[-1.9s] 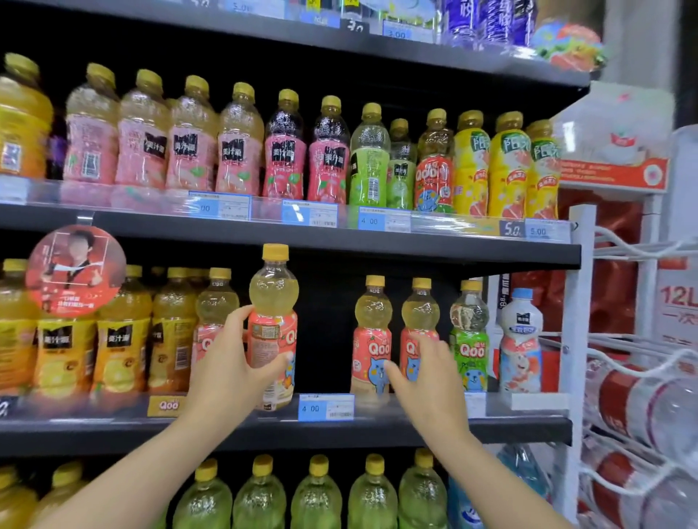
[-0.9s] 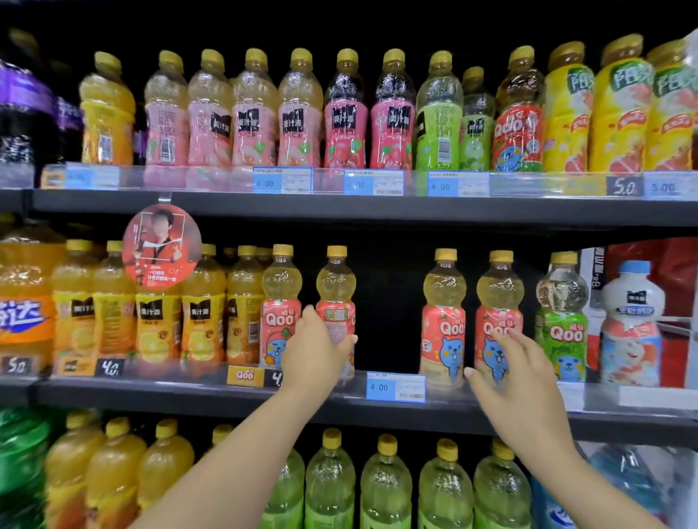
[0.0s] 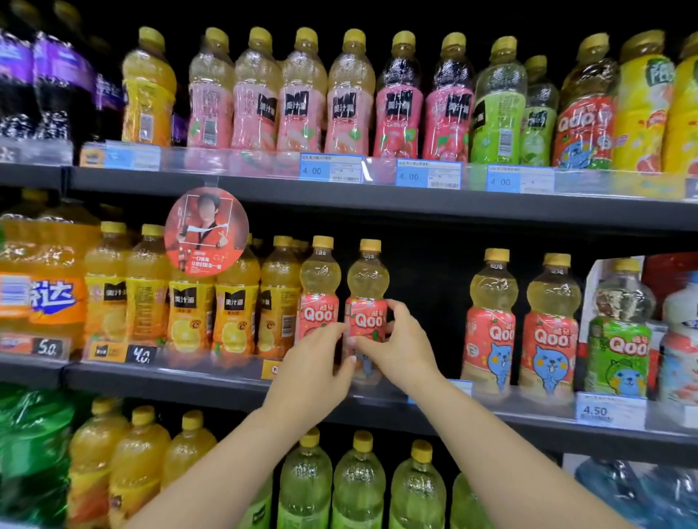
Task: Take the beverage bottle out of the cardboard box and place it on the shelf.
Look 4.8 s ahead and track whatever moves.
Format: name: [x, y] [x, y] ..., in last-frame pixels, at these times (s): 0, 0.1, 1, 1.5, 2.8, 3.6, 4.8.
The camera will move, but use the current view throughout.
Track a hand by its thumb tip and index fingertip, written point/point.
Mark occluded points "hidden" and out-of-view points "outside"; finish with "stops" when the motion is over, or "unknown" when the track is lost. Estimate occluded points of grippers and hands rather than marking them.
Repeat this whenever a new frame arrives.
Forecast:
pink-label Qoo bottle: hidden hidden outside outside outside outside [381, 346]
pink-label Qoo bottle: hidden hidden outside outside outside outside [654, 401]
left hand: [356, 350]/[355, 319] [348, 356]/[346, 325] outside outside outside outside [420, 373]/[371, 327]
right hand: [348, 338]/[381, 298] [348, 345]/[383, 298] outside outside outside outside [631, 461]/[679, 373]

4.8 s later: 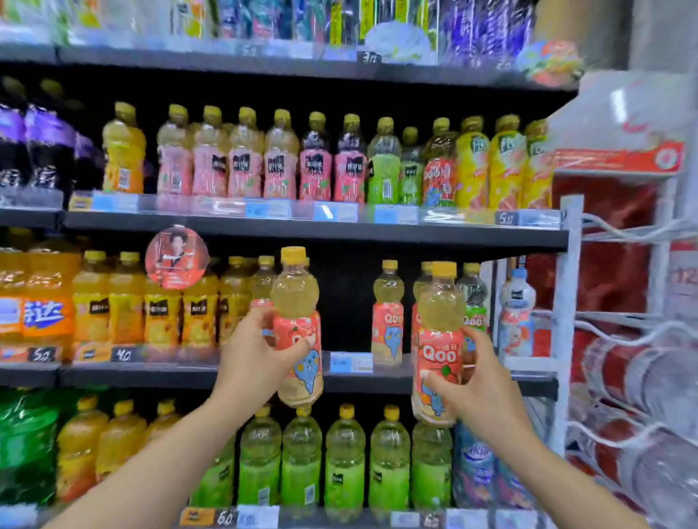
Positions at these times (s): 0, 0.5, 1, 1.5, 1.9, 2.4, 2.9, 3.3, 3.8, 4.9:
pink-label Qoo bottle: [387, 313] [387, 313] [387, 313] [387, 313] [393, 311] [402, 307] [407, 299] [407, 299] [407, 299] hidden
pink-label Qoo bottle: [421, 305] [421, 305] [421, 305] [421, 305] [421, 305] [421, 305] [428, 308] [423, 308] [415, 308] [402, 306]
pink-label Qoo bottle: [297, 327] [347, 287] [350, 307] stops
pink-label Qoo bottle: [440, 344] [437, 302] [443, 303] [448, 309] [464, 309] [475, 314] [472, 314] [462, 311] [457, 303] [419, 311]
left hand: [314, 338]/[284, 314] [360, 296]/[343, 276] [360, 312]/[348, 309] [387, 320]/[366, 294] [402, 334]/[381, 324] [402, 330]/[393, 320] [419, 315]/[417, 306] [422, 332]/[407, 319] [426, 325]/[401, 313] [409, 336]/[410, 302]
right hand: [423, 375]/[455, 328] [418, 318]/[455, 289] [425, 323]/[457, 288] [430, 329]/[462, 294] [445, 330]/[477, 294] [460, 335]/[491, 301] [455, 334]/[485, 299] [446, 330]/[476, 297] [443, 323]/[470, 292] [404, 330]/[433, 304]

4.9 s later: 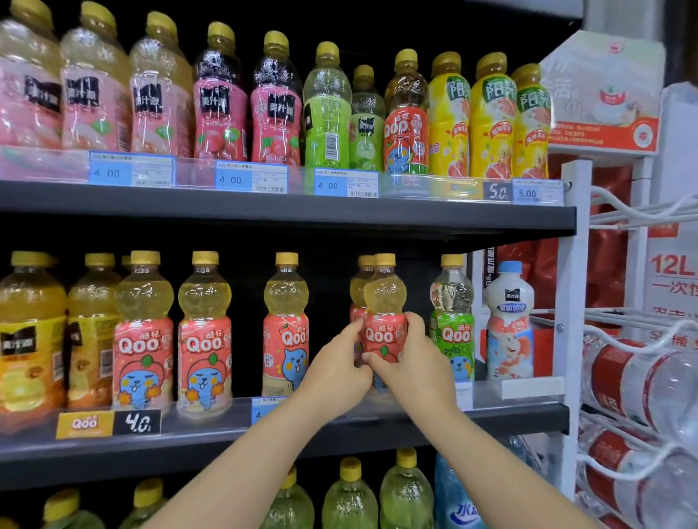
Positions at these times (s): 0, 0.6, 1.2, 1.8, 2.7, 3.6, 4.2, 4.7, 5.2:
green-label Qoo bottle: hidden hidden hidden hidden hidden [109, 516] [367, 292] [356, 307] [359, 310]
green-label Qoo bottle: hidden hidden hidden hidden hidden [617, 479] [513, 296] [476, 304] [446, 322]
left hand: [371, 363]/[372, 312] outside/[165, 471] unknown
right hand: [364, 353]/[403, 313] [220, 494]/[240, 427] unknown

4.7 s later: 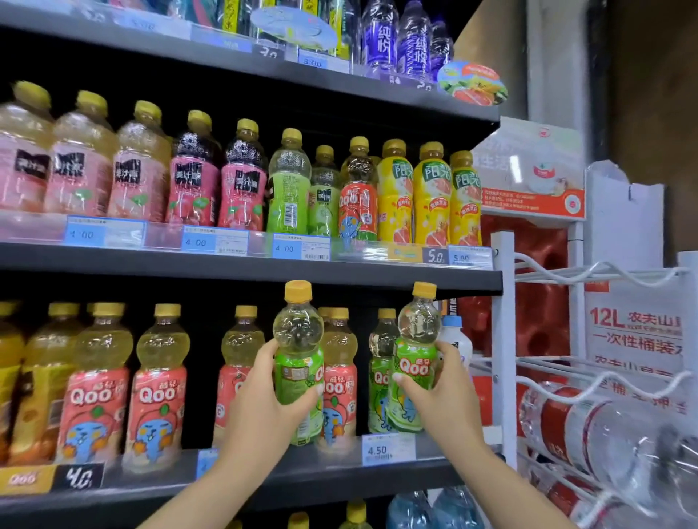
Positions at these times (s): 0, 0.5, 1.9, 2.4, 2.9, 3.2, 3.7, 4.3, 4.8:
green-label Qoo bottle: [298, 363] [301, 365] [395, 369] [402, 357] [390, 364] [389, 375] [378, 375] [372, 391] [372, 391]
green-label Qoo bottle: [414, 358] [392, 373] hidden [360, 370] [360, 370] [360, 370] [360, 370] [360, 370] hidden
left hand: [325, 389]/[283, 336] [326, 390]/[286, 335] [415, 405]/[389, 344] [341, 454]/[323, 420] [335, 470]/[319, 443] [333, 474]/[317, 449] [332, 477]/[318, 452] outside unknown
right hand: [394, 375]/[429, 341] [375, 392]/[408, 361] [383, 380]/[401, 353] [390, 353]/[417, 348] [374, 366]/[406, 353] [372, 374]/[407, 367] [365, 391]/[386, 378] outside/[253, 502] unknown

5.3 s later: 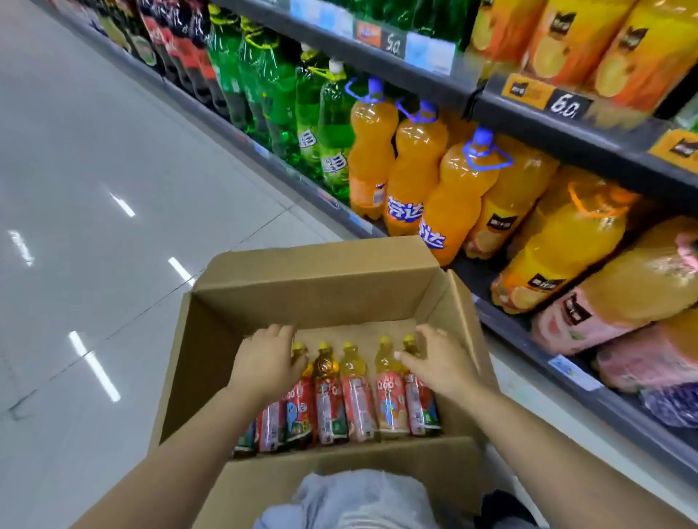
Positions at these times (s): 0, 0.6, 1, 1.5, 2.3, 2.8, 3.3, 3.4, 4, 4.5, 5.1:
pink-label Qoo bottle: [389, 389] [389, 389] [384, 384] [390, 360] [411, 349] [457, 318] hidden hidden hidden hidden hidden
pink-label Qoo bottle: [357, 394] [357, 394] [357, 394] [357, 394] [367, 381] [364, 317] hidden hidden hidden hidden hidden
left hand: [308, 347]/[295, 328] [300, 383]/[281, 368] [318, 378]/[302, 364] [348, 376]/[328, 369] [376, 378]/[354, 372] [383, 321]/[354, 306] unknown
right hand: [393, 350]/[413, 326] [372, 384]/[390, 373] [371, 390]/[398, 348] [379, 375]/[394, 324] [396, 366]/[422, 308] [425, 333]/[472, 253] unknown

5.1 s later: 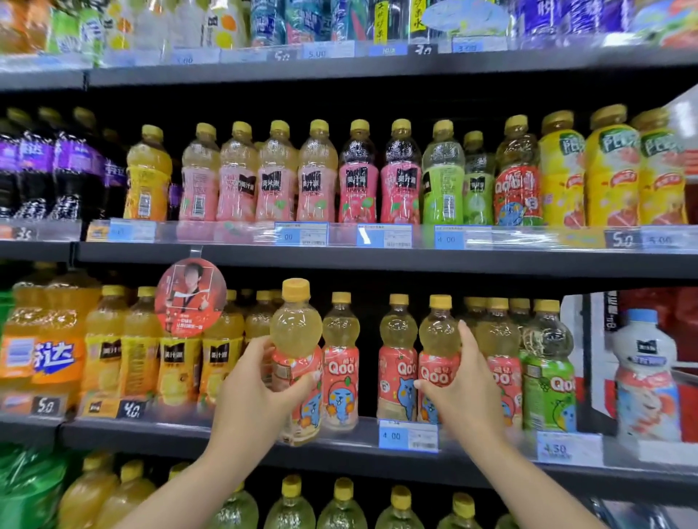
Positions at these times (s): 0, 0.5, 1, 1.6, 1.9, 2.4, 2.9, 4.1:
pink-label Qoo bottle: [397, 360] [378, 360] [363, 353] hidden hidden hidden hidden hidden
pink-label Qoo bottle: [440, 362] [412, 362] [380, 357] [354, 358] [343, 346] [343, 346] [343, 346] hidden
pink-label Qoo bottle: [296, 362] [285, 378] [266, 389] [265, 402] [305, 399] [392, 367] [388, 341] [371, 357]
left hand: [319, 380]/[296, 350] [309, 390]/[283, 356] [292, 397]/[264, 370] [291, 412]/[267, 380] [329, 409]/[306, 373] [395, 373]/[377, 336] [306, 428]/[285, 398] [295, 445]/[280, 417]
right hand: [412, 381]/[461, 318] [387, 389]/[441, 321] [371, 379]/[408, 352] [365, 383]/[383, 353] [351, 421]/[362, 365] [375, 437]/[403, 360] [369, 384]/[404, 336] [351, 388]/[374, 355]

